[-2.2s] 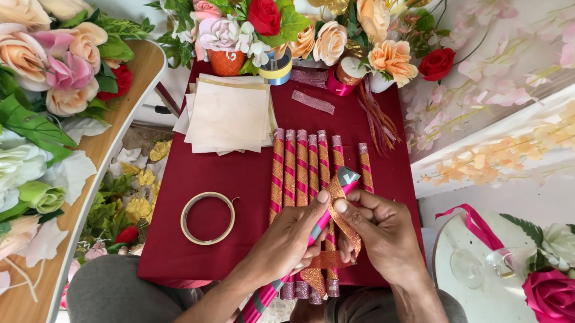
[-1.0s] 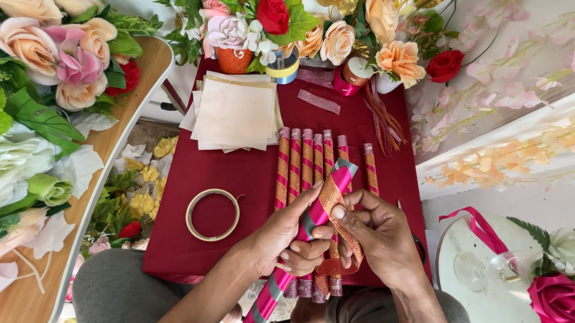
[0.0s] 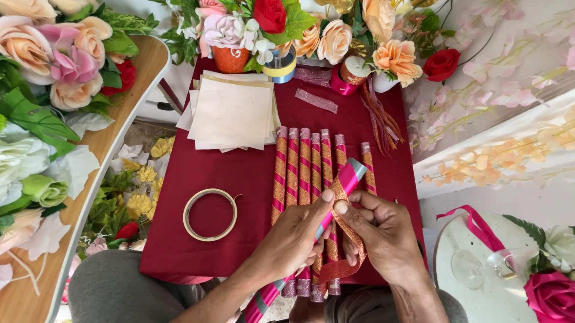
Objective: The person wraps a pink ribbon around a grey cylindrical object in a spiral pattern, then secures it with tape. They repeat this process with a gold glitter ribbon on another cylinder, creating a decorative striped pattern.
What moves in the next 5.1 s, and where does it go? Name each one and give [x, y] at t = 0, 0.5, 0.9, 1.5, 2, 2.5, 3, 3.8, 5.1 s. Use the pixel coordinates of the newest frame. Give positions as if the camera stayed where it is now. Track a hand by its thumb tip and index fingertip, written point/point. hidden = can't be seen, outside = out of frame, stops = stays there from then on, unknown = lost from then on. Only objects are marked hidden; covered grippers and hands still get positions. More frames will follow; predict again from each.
grey tube wrapped in pink ribbon: [296, 253] [293, 240] [293, 241] [295, 243] [303, 241] [299, 236] [294, 234] [297, 237] [302, 221]
gold glitter ribbon: [343, 217] [330, 201] [328, 201] [326, 206] [337, 198] [335, 196] [324, 194] [322, 203] [327, 193]
left hand: [330, 199]/[306, 236] [311, 174]/[312, 229] [314, 176]/[314, 233] [312, 186]/[305, 238] [326, 191]/[325, 241] [325, 190]/[309, 235] [315, 173]/[306, 227] [307, 176]/[301, 238] [310, 184]/[307, 230]
right hand: [338, 208]/[328, 207] [332, 210]/[330, 224] [331, 210]/[331, 223] [329, 219]/[322, 218] [336, 207]/[325, 202] [333, 209]/[327, 207] [329, 209]/[329, 221] [324, 217]/[317, 206] [332, 211]/[330, 223]

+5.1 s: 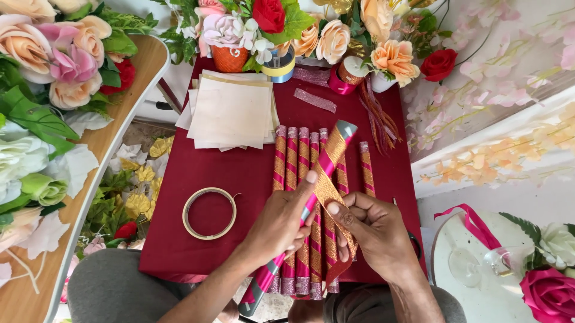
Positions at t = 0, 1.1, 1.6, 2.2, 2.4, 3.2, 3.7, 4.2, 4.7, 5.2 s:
grey tube wrapped in pink ribbon: [301, 219] [304, 228] [319, 218] [310, 211] [307, 209] [307, 221] [313, 224] [319, 213] [311, 208] [314, 213]
gold glitter ribbon: [326, 191] [324, 201] [340, 192] [328, 189] [325, 188] [324, 196] [330, 199] [336, 191] [325, 190] [326, 195]
left hand: [309, 182]/[306, 228] [309, 181]/[301, 238] [314, 183]/[328, 241] [313, 179]/[309, 229] [309, 170]/[305, 225] [309, 184]/[300, 235] [322, 183]/[322, 250] [328, 192]/[307, 231] [314, 174]/[310, 226] [315, 178]/[309, 231]
right hand: [331, 209]/[329, 221] [326, 217]/[314, 214] [341, 206]/[330, 204] [335, 201]/[331, 206] [334, 202]/[334, 217] [329, 209]/[331, 207] [334, 212]/[326, 213] [335, 204]/[328, 204] [332, 206]/[330, 219] [331, 209]/[336, 224]

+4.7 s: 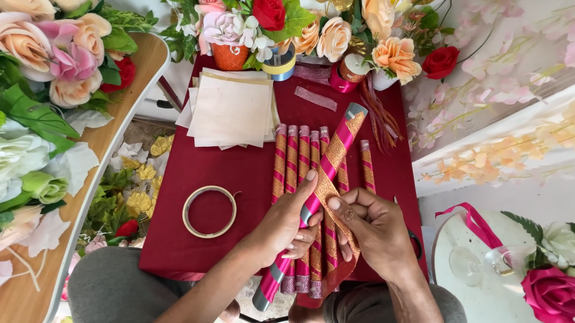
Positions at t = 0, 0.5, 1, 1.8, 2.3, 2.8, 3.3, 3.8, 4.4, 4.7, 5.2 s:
grey tube wrapped in pink ribbon: [311, 206] [314, 211] [315, 216] [325, 205] [314, 198] [318, 202] [317, 208] [335, 195] [332, 190] [321, 182] [325, 189]
gold glitter ribbon: [325, 188] [326, 193] [326, 200] [337, 190] [324, 189] [324, 194] [324, 199] [338, 191] [335, 187] [325, 187] [325, 191]
left hand: [314, 171]/[310, 224] [315, 176]/[309, 229] [315, 186]/[304, 236] [325, 188]/[314, 237] [312, 172]/[307, 227] [315, 177]/[305, 232] [312, 184]/[300, 235] [315, 181]/[324, 235] [324, 187]/[314, 234] [312, 171]/[306, 224] [311, 174]/[309, 232]
right hand: [332, 204]/[330, 217] [331, 207]/[336, 222] [329, 214]/[326, 225] [334, 202]/[326, 205] [330, 206]/[332, 223] [328, 210]/[339, 230] [326, 216]/[316, 208] [340, 202]/[329, 206] [334, 203]/[327, 201] [331, 205]/[328, 218] [330, 208]/[336, 223]

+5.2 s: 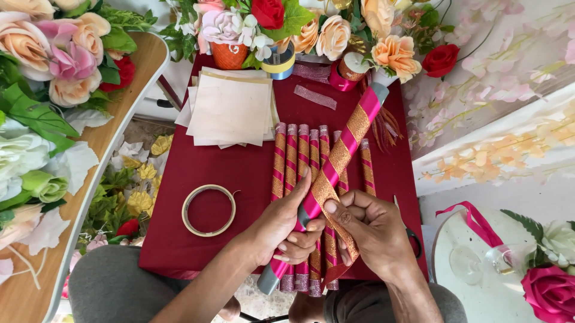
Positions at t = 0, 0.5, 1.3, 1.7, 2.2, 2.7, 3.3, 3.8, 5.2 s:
grey tube wrapped in pink ribbon: [323, 188] [325, 194] [338, 183] [323, 169] [328, 180] [331, 183] [338, 165] [336, 165] [341, 158]
gold glitter ribbon: [323, 190] [323, 198] [337, 187] [323, 184] [322, 191] [322, 197] [331, 181] [326, 187] [330, 182]
left hand: [310, 173]/[307, 231] [313, 182]/[300, 236] [325, 193]/[309, 233] [307, 172]/[305, 220] [310, 174]/[304, 231] [308, 185]/[304, 240] [315, 185]/[314, 230] [314, 178]/[309, 229] [316, 186]/[311, 230]
right hand: [328, 207]/[334, 222] [325, 216]/[316, 209] [334, 201]/[333, 208] [330, 204]/[326, 216] [327, 210]/[332, 225] [325, 214]/[311, 210] [333, 200]/[330, 210] [330, 205]/[333, 219] [329, 204]/[330, 207]

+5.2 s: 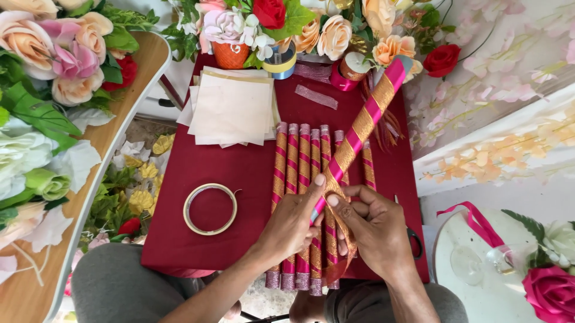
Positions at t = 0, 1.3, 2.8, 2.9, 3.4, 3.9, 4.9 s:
grey tube wrapped in pink ribbon: [344, 157] [348, 165] [345, 151] [346, 151] [351, 156] [354, 153] [342, 137]
gold glitter ribbon: [332, 180] [325, 197] [326, 188] [326, 189] [326, 196] [337, 185] [322, 188]
left hand: [319, 184]/[313, 228] [315, 183]/[302, 232] [314, 178]/[307, 225] [315, 177]/[307, 227] [313, 181]/[301, 231] [326, 187]/[315, 229] [305, 167]/[308, 220]
right hand: [332, 202]/[332, 206] [325, 213]/[322, 215] [332, 204]/[335, 218] [330, 206]/[335, 221] [328, 212]/[320, 217] [331, 198]/[335, 221] [328, 201]/[326, 216]

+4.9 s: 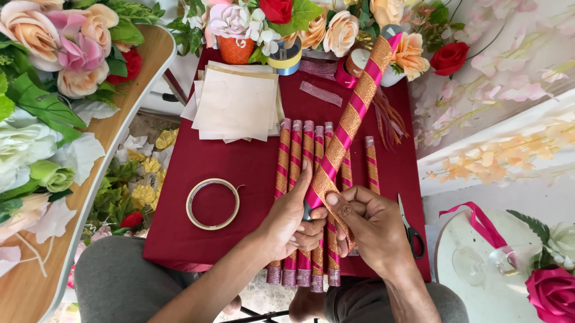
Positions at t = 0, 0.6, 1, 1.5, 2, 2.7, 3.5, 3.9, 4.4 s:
grey tube wrapped in pink ribbon: [345, 134] [357, 139] [341, 143] [296, 129] [281, 122] [275, 128] [268, 157] [265, 158] [268, 166]
gold glitter ribbon: [324, 185] [327, 195] [328, 183] [316, 188] [325, 184] [331, 189] [331, 190] [331, 192] [337, 189]
left hand: [307, 163]/[309, 217] [319, 176]/[313, 233] [329, 218]/[320, 211] [308, 181]/[306, 189] [316, 184]/[312, 192] [321, 185]/[322, 188] [317, 172]/[307, 198] [315, 180]/[312, 197] [337, 194]/[332, 184]
right hand: [330, 198]/[327, 213] [329, 210]/[322, 217] [325, 221]/[321, 228] [353, 191]/[363, 162] [338, 196]/[321, 196] [341, 187]/[333, 184] [337, 191]/[359, 231] [342, 189]/[343, 214] [340, 193]/[344, 216]

